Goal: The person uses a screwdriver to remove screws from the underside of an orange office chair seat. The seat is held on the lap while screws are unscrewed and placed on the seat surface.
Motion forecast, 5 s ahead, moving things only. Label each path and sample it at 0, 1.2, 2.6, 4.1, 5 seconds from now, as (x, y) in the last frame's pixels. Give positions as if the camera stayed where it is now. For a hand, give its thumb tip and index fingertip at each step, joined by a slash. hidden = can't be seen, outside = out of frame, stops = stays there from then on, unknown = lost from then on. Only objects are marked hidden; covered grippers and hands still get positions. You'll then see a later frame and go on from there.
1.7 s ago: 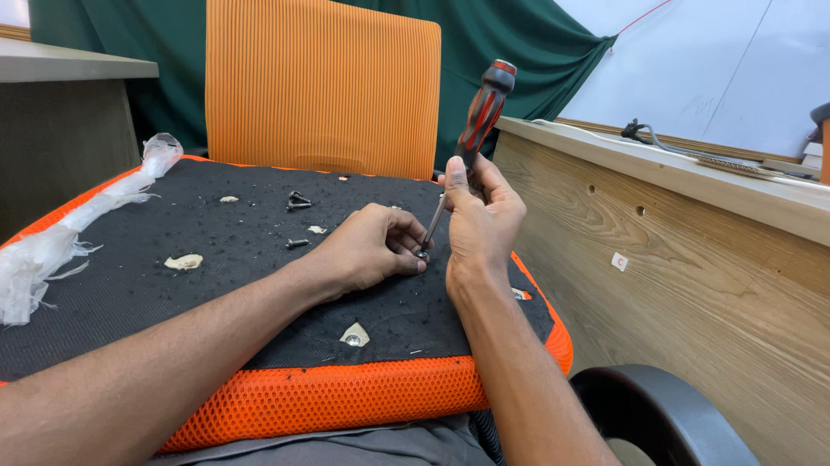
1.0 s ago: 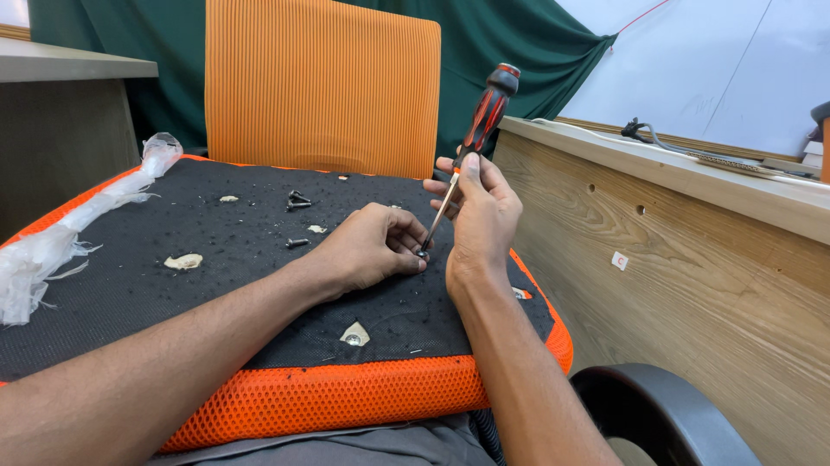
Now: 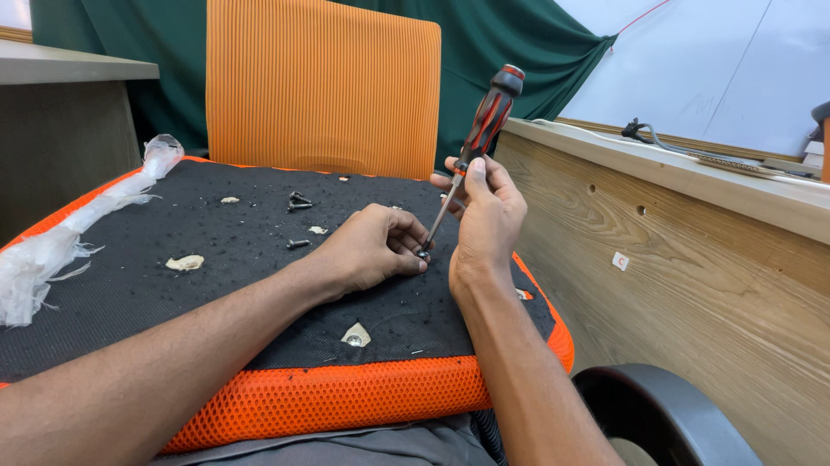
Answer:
right hand: (479, 159)/(463, 153) (457, 156)/(465, 147) (470, 150)/(452, 148) (456, 152)/(447, 151) (456, 151)/(451, 143)

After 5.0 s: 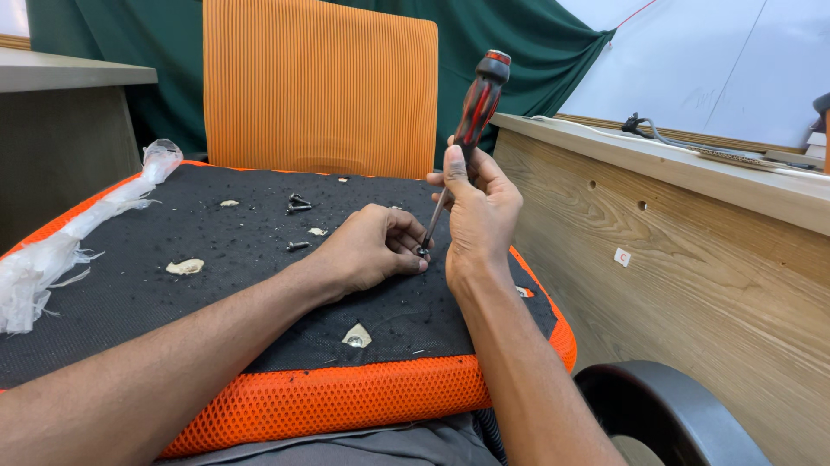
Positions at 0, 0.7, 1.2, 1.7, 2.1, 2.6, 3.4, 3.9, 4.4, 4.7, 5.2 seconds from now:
right hand: (453, 150)/(448, 142) (467, 149)/(452, 144) (458, 148)/(450, 144) (450, 149)/(448, 137) (446, 151)/(448, 143) (459, 148)/(453, 138) (480, 150)/(450, 151) (467, 148)/(453, 144) (470, 151)/(456, 147) stops

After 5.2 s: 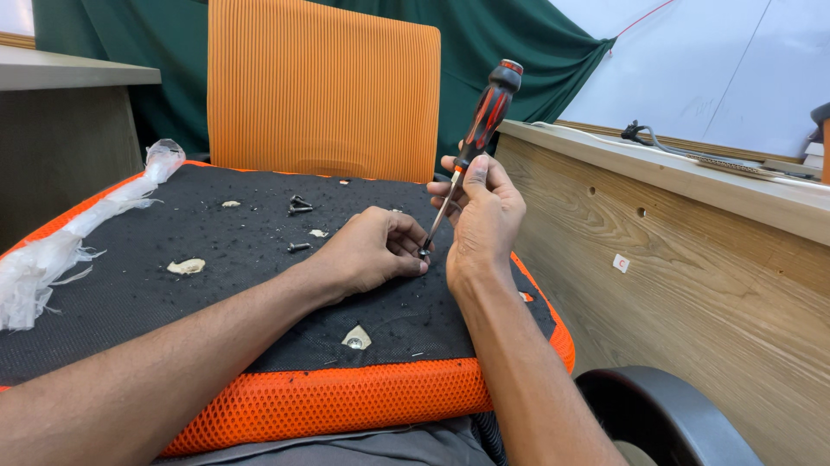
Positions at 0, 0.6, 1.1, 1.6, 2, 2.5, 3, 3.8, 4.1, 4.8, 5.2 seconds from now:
red and black screwdriver: (467, 155) (468, 159) (454, 151) (448, 147) (452, 147) (452, 148) (455, 149) (457, 150) (454, 149) (457, 149) (464, 152)
right hand: (480, 155)/(461, 148) (480, 156)/(469, 153) (468, 145)/(456, 142) (455, 138)/(441, 142) (445, 136)/(438, 143) (447, 143)/(446, 134) (462, 140)/(451, 137) (464, 141)/(448, 137) (462, 139)/(445, 137) (455, 142)/(448, 137) (455, 146)/(453, 139)

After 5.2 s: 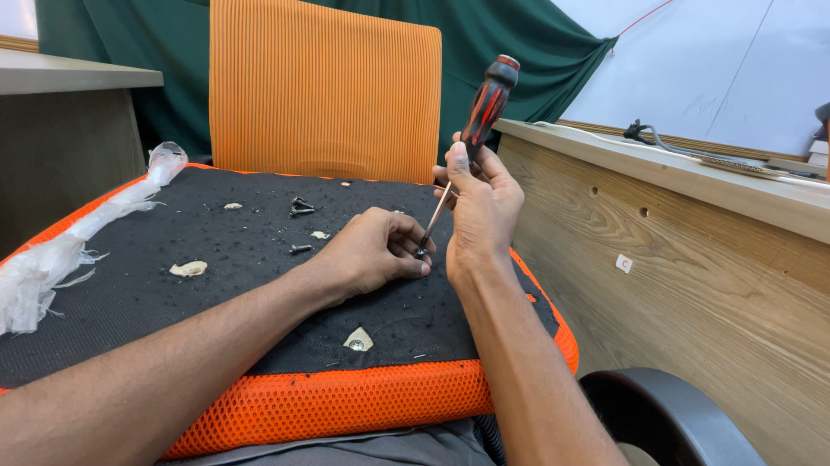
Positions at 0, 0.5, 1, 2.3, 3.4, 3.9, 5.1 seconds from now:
red and black screwdriver: (464, 153) (492, 164) (525, 199) (507, 220) (529, 259) (516, 248) (502, 176)
orange chair seat with black underside: (284, 272) (284, 272) (284, 272) (284, 272) (272, 259) (267, 251) (269, 257)
dark metal screw: (421, 252) (417, 239) hidden (320, 227) (308, 215) stops
left hand: (424, 271)/(430, 256) (425, 256)/(420, 246) (352, 239)/(352, 236) (314, 234)/(300, 213) (104, 238)/(52, 258) (104, 225)/(57, 246) (345, 229)/(342, 224)
right hand: (456, 147)/(453, 140) (495, 150)/(480, 146) (524, 185)/(518, 194) (516, 203)/(505, 213) (492, 250)/(520, 275) (487, 252)/(513, 265) (465, 122)/(486, 171)

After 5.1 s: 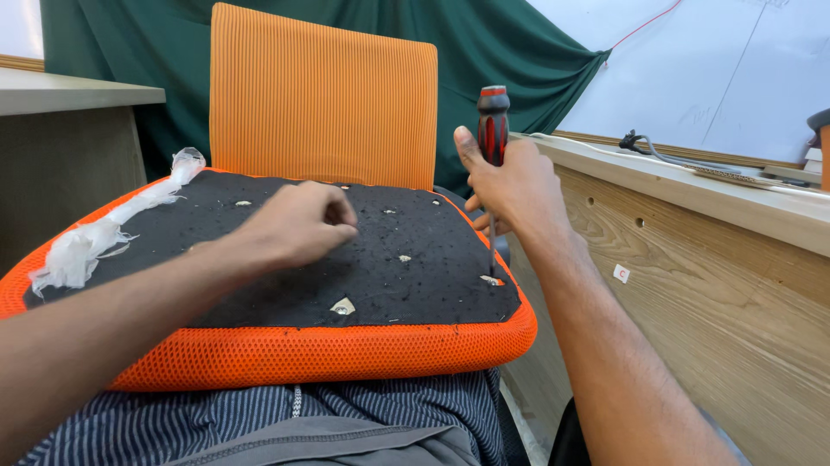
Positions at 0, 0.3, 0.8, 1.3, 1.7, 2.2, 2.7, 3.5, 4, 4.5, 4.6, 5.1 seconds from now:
red and black screwdriver: (493, 181) (491, 199) (520, 206) (539, 195) (530, 203) (533, 204) (537, 207) (521, 202) (527, 163) (519, 199) (517, 197) (511, 196)
left hand: (347, 232)/(343, 228) (458, 294)/(455, 268) (487, 305)/(488, 286) (488, 289)/(484, 278) (481, 287)/(490, 277) (478, 289)/(490, 278) (480, 289)/(488, 277) (498, 268)/(494, 271) (497, 273)/(497, 269) (495, 277)/(494, 268) stops
right hand: (458, 132)/(479, 177) (457, 161)/(474, 208) (491, 243)/(495, 245) (512, 228)/(525, 227) (498, 232)/(517, 227) (501, 232)/(521, 230) (500, 231)/(526, 232) (492, 232)/(512, 229) (492, 140)/(505, 170) (492, 148)/(510, 173) (492, 146)/(511, 168) (489, 179)/(496, 182)

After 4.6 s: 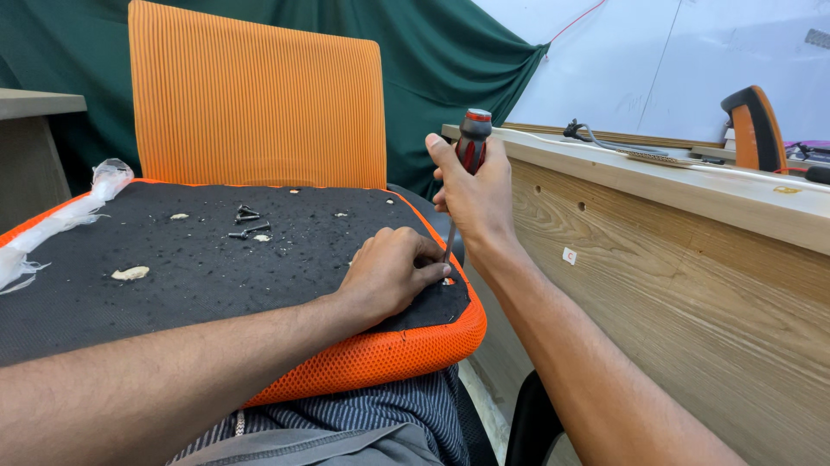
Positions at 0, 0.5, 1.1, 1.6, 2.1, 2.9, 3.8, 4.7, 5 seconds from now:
left hand: (446, 272)/(445, 263) (444, 271)/(443, 263) (445, 261)/(448, 252) (455, 256)/(453, 250) (453, 253)/(453, 250) (453, 254)/(449, 254) (456, 259)/(464, 256) (453, 254)/(453, 251) (459, 250)/(459, 245)
right hand: (433, 140)/(454, 161) (432, 174)/(441, 176) (464, 174)/(463, 172) (464, 174)/(454, 172) (461, 175)/(449, 174) (466, 176)/(453, 174) (443, 185)/(447, 176) (460, 179)/(453, 173) (451, 184)/(448, 178)

